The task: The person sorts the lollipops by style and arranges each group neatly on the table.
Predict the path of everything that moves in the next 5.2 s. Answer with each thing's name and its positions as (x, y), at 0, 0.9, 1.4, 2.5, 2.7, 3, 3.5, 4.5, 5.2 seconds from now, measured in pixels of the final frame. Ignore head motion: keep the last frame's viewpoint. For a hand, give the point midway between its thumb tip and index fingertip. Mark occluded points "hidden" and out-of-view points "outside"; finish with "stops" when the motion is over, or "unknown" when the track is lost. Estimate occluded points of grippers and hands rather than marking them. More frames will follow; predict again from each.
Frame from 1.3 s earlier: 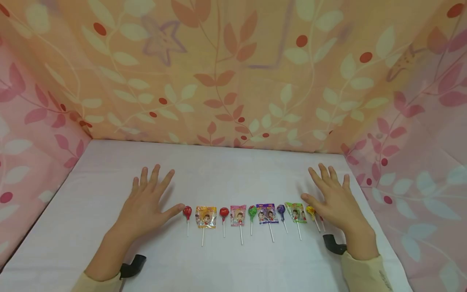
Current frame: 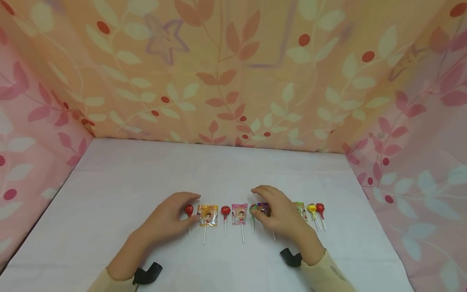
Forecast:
flat lollipop in orange wrapper: (208, 216) (208, 216) (208, 216) (207, 213) (208, 210) (207, 208) (208, 201) (202, 187) (199, 181)
left hand: (197, 209) (203, 220) (205, 222) (205, 218) (206, 216) (205, 212) (204, 206) (199, 191) (196, 184)
right hand: (251, 203) (240, 218) stops

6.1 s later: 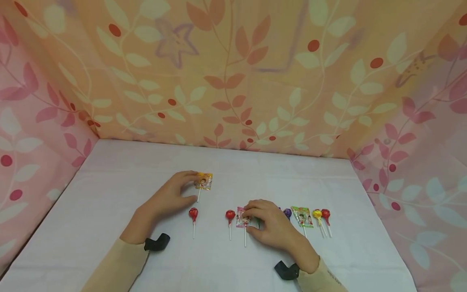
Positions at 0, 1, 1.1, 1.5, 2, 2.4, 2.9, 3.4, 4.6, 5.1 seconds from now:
flat lollipop in pink wrapper: (244, 217) (244, 217) (244, 217) (244, 217) (244, 217) (244, 217) (244, 215) (243, 213) (227, 202) (224, 194)
right hand: (244, 225) (244, 224) (243, 225) (243, 225) (244, 224) (244, 223) (244, 222) (243, 220) (227, 209) (224, 202)

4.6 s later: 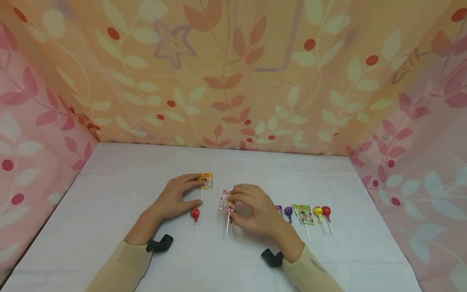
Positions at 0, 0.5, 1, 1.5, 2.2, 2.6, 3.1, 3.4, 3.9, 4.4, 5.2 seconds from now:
flat lollipop in pink wrapper: (228, 201) (224, 193) (216, 186) (212, 179) (205, 172) (208, 173) (210, 179) stops
right hand: (228, 208) (225, 201) (218, 193) (212, 183) (205, 177) (209, 177) (211, 181) stops

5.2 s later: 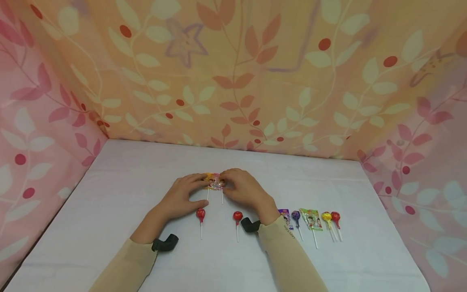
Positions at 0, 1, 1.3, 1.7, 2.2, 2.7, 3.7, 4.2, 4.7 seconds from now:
right hand: (219, 185) (218, 186) (217, 186) (217, 186) (218, 185) (221, 185) (220, 191) (222, 195) (225, 197)

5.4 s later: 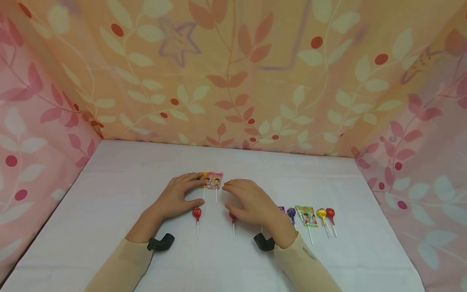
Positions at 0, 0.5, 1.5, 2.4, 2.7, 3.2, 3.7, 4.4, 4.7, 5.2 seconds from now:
right hand: (223, 198) (229, 200) (238, 202) (248, 206) (252, 207) (259, 210) (266, 213) (273, 216) stops

